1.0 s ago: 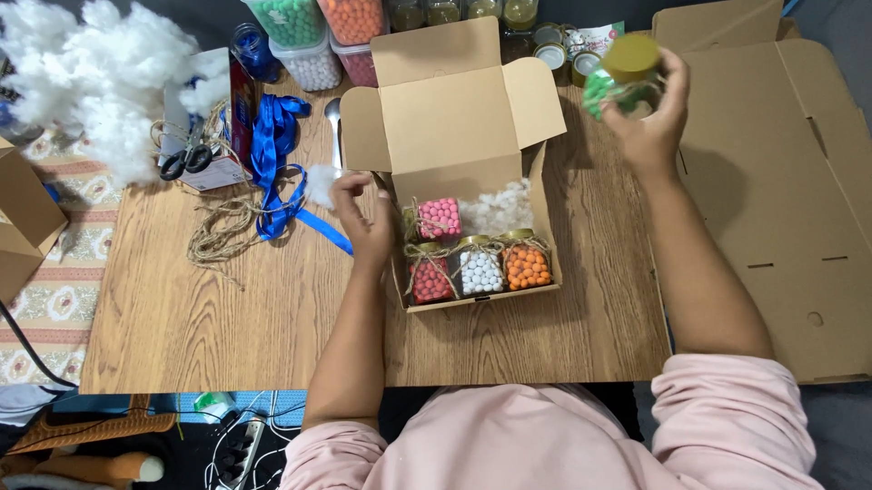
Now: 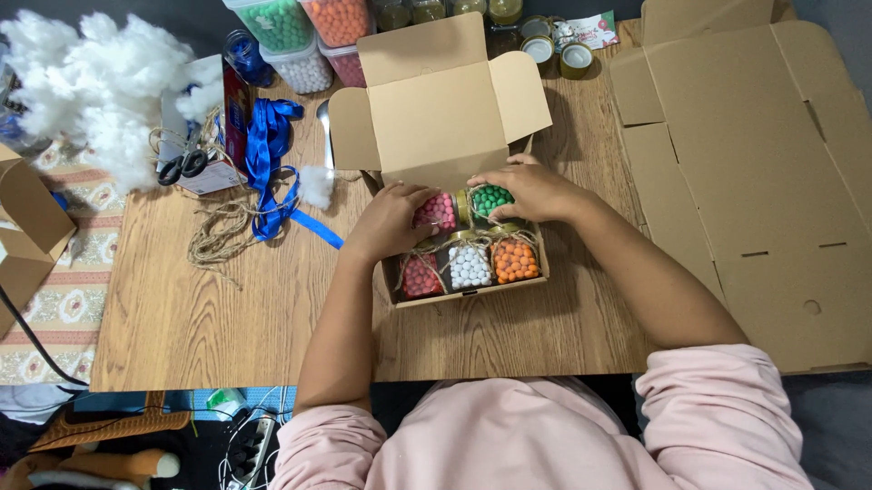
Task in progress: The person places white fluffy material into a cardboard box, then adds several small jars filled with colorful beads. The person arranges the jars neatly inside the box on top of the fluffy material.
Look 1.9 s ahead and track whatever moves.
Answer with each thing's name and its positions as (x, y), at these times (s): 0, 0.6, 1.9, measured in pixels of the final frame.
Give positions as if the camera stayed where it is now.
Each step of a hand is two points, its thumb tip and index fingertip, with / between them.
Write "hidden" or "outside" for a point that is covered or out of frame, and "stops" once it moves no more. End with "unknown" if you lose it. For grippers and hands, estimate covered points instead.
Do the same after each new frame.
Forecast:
left hand: (432, 232)/(435, 194) (431, 234)/(436, 192) (468, 227)/(463, 184)

